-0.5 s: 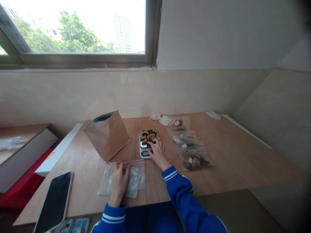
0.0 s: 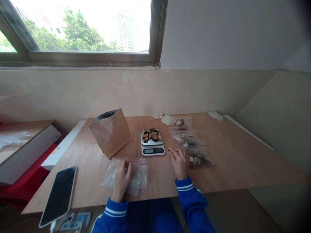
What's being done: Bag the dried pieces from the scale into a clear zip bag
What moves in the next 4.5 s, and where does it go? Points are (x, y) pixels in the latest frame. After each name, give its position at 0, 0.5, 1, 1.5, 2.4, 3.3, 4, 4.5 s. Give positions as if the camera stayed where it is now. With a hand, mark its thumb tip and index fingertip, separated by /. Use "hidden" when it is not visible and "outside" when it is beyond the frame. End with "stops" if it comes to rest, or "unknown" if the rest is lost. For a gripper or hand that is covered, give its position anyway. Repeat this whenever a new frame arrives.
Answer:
clear zip bag with red seal: (131, 172) (131, 169) (131, 169) (127, 166) (127, 161) (127, 163) (128, 163) (131, 157)
spare empty clear zip bags: (119, 177) (132, 178) (121, 165) (106, 176) stops
small tan dried piece: hidden hidden hidden hidden (160, 138) (160, 138) (168, 141) (169, 141)
left hand: (131, 163)/(131, 163) (137, 171)/(138, 171) (135, 170)/(131, 164) (132, 164)/(132, 157) (133, 158)/(133, 159) (133, 158)/(132, 161) (132, 159)/(132, 162) (129, 152)/(129, 157)
right hand: (172, 151)/(169, 149) (142, 170)/(138, 165) (143, 167)/(138, 166) (172, 159)/(169, 154) (166, 147)/(162, 144) (161, 140)/(162, 137) (168, 144)/(168, 140) (168, 143)/(169, 140)

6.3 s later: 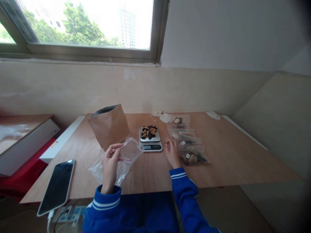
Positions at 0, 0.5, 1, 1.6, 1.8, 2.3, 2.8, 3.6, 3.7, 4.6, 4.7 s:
clear zip bag with red seal: (129, 153) (128, 148) (128, 147) (128, 142) (129, 143) (128, 143) (132, 146) (133, 144) (134, 144) (136, 146) (136, 146)
small tan dried piece: (167, 141) (169, 143) (159, 136) (159, 136) (159, 136) (159, 136) hidden hidden hidden hidden hidden
handful of brown dried slices: (149, 133) (149, 133) (149, 133) (149, 133) (149, 133) (149, 133) (149, 133) (149, 133) (149, 134) (149, 131) (142, 133)
left hand: (122, 148)/(123, 147) (123, 144)/(121, 141) (122, 142)/(121, 140) (122, 136)/(123, 136) (123, 137)/(124, 136) (122, 138)/(124, 140) (126, 142)/(127, 145) (125, 142)/(127, 144) (127, 142)/(129, 145) stops
right hand: (167, 144)/(165, 140) (167, 143)/(166, 141) (167, 140)/(166, 137) (168, 148)/(165, 146) (168, 149)/(164, 149) (165, 143)/(165, 139) (160, 135)/(159, 135) (143, 137)/(144, 131) (145, 137)/(146, 133) (149, 127)/(146, 132) (142, 128)/(139, 134)

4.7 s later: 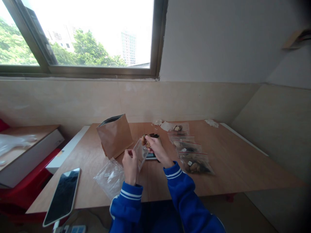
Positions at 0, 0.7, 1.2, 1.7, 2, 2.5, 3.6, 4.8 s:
handful of brown dried slices: (145, 140) (140, 156) (141, 157) (137, 158) (138, 159) (139, 159) (137, 158) (142, 158)
few dark dried slices: (160, 159) (160, 159) (160, 159) (160, 157) (160, 160) (154, 168) hidden hidden
small bunch of dark dried slices: (154, 136) (154, 136) (154, 136) (154, 136) (154, 136) (154, 136) (149, 135) (143, 142)
right hand: (145, 135)/(142, 141) (157, 143)/(155, 141) (152, 138)/(151, 139) (158, 157)/(156, 151) (160, 163)/(157, 158) (153, 171)/(153, 168) (147, 137)/(146, 134) (143, 144)/(143, 145)

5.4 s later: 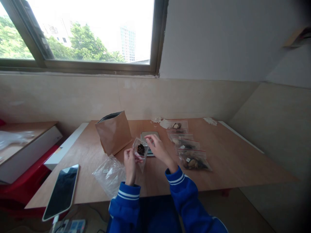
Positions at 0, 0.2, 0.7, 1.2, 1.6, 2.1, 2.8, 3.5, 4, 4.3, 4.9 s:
clear zip bag with red seal: (140, 153) (141, 148) (152, 156) (151, 159) stops
handful of brown dried slices: (141, 151) (140, 146) (152, 158) (153, 163) (152, 164) (152, 164) (151, 165) (150, 164) stops
left hand: (134, 147)/(133, 150) (137, 147)/(135, 149) (138, 148)/(139, 146) (139, 148)/(139, 153) (140, 152)/(141, 153) (139, 152)/(139, 153) (141, 153)/(141, 153) (140, 153)/(139, 154) (143, 155)/(143, 156) (142, 156)/(142, 157) (145, 157)/(146, 158)
right hand: (147, 140)/(145, 139) (143, 156)/(147, 141) (164, 148)/(157, 150) (166, 149)/(160, 149) (165, 151)/(165, 151) (168, 152)/(165, 152) (163, 152)/(163, 152) (162, 153)/(162, 152) (160, 153)/(159, 153) (160, 153)/(159, 152) (147, 154)/(146, 156)

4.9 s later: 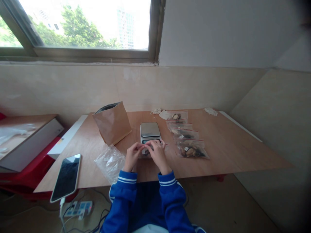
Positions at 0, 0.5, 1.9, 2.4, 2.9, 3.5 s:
clear zip bag with red seal: (149, 150) (148, 150) (146, 150) (145, 149) (145, 149) (178, 139)
handful of brown dried slices: (147, 153) (146, 153) (144, 151) (143, 151) (144, 153) (176, 142)
left hand: (144, 147)/(145, 147) (145, 146)/(145, 148) (138, 142)/(140, 143) (135, 141)/(138, 144) (130, 139)/(136, 145) (107, 111)/(105, 105)
right hand: (146, 144)/(145, 146) (148, 144)/(146, 147) (153, 142)/(150, 146) (157, 144)/(152, 146) (158, 143)/(154, 146) (188, 140)/(188, 139)

